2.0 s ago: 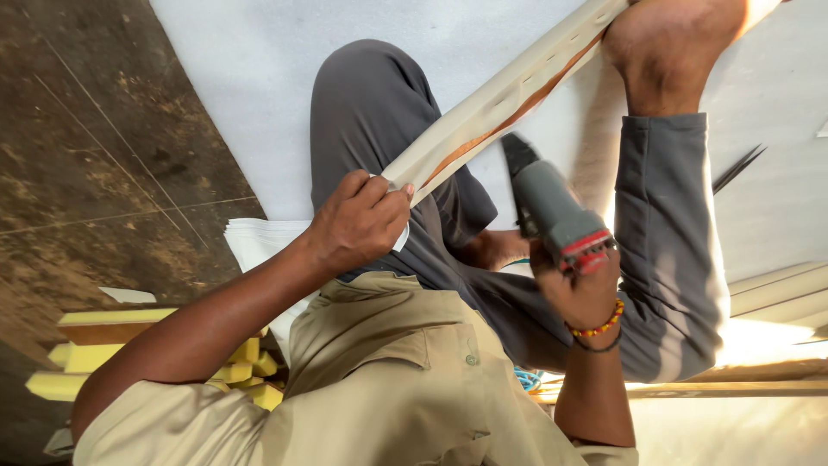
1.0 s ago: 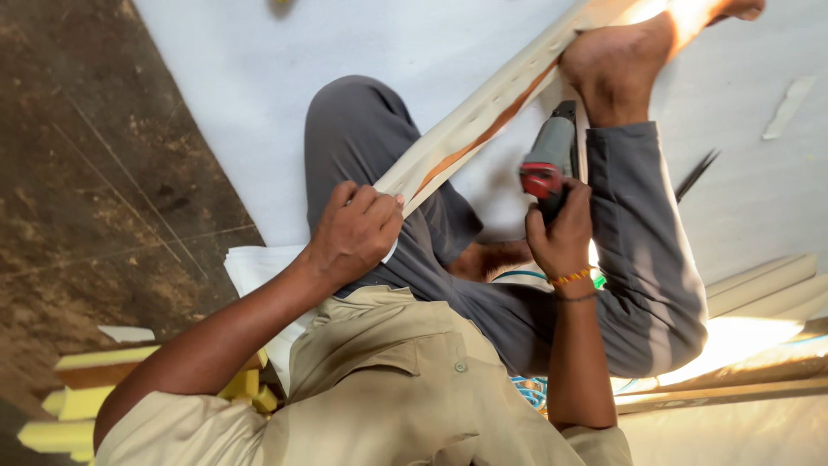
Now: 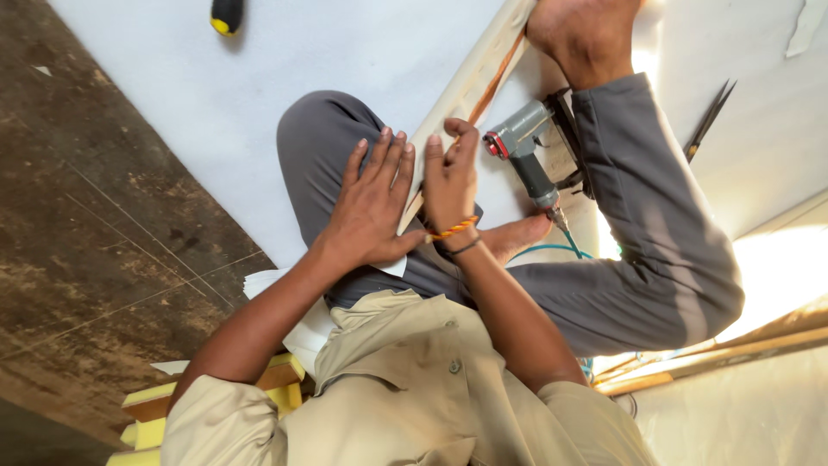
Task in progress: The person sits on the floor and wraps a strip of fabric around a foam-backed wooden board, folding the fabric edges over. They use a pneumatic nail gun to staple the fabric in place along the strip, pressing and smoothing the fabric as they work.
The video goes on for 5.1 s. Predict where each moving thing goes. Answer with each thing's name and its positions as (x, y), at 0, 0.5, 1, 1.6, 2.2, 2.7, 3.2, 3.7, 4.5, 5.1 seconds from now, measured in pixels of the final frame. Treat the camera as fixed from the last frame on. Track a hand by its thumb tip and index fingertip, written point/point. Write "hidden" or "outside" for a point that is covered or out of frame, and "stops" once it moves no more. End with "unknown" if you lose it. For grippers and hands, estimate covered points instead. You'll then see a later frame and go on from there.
wooden board wrapped in cream fabric: (463, 110) (455, 109) (462, 85) (465, 87) (468, 98) (466, 100) (469, 95) (466, 97) (454, 98) (465, 87)
gray and red pneumatic nail gun: (530, 145) (530, 145) (530, 145) (530, 145) (530, 132) (533, 157) (489, 169) (526, 150) (522, 141) (522, 141)
left hand: (422, 233)/(406, 147) (411, 193)/(414, 167) (418, 172)/(420, 170) (421, 184)/(421, 180) (422, 188)/(421, 177) (423, 188)/(422, 176) (423, 188)/(423, 178) (421, 179)/(418, 177) (412, 194)/(413, 187) (417, 195)/(418, 196)
right hand: (434, 139)/(450, 124) (442, 171)/(431, 150) (438, 165)/(429, 158) (431, 176)/(425, 163) (518, 168)/(549, 150) (536, 193)/(549, 169) (499, 212)/(494, 187) (527, 194)/(546, 165) (418, 183)/(410, 169) (431, 191)/(422, 186)

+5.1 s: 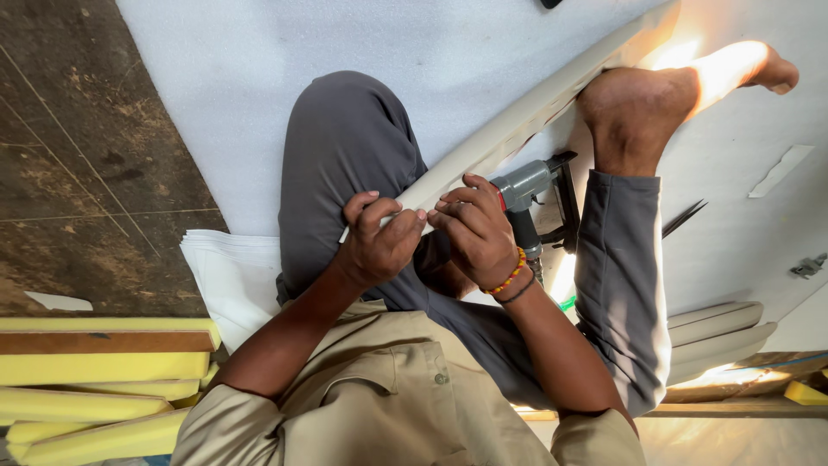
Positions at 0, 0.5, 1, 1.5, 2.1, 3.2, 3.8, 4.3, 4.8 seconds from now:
wooden board wrapped in cream fabric: (507, 132) (493, 144) (491, 151) (491, 153) (490, 154) (492, 159) (470, 167) (480, 115) (556, 99)
gray and red pneumatic nail gun: (528, 194) (528, 194) (535, 196) (483, 245) (483, 254) (532, 180) (541, 203) (546, 213) (546, 213)
left hand: (419, 217)/(419, 218) (406, 227)/(409, 225) (409, 222)/(414, 213) (410, 225)/(415, 216) (409, 230)/(414, 220) (394, 211)/(389, 208) (417, 160)/(417, 135) (451, 141)/(453, 102) (473, 209)/(493, 123)
right hand: (437, 221)/(431, 214) (466, 227)/(470, 214) (520, 230)/(541, 221) (489, 287)/(491, 265) (481, 297)/(485, 282) (520, 214)/(548, 198) (497, 205)/(507, 202) (497, 122)/(479, 106) (518, 161)/(545, 96)

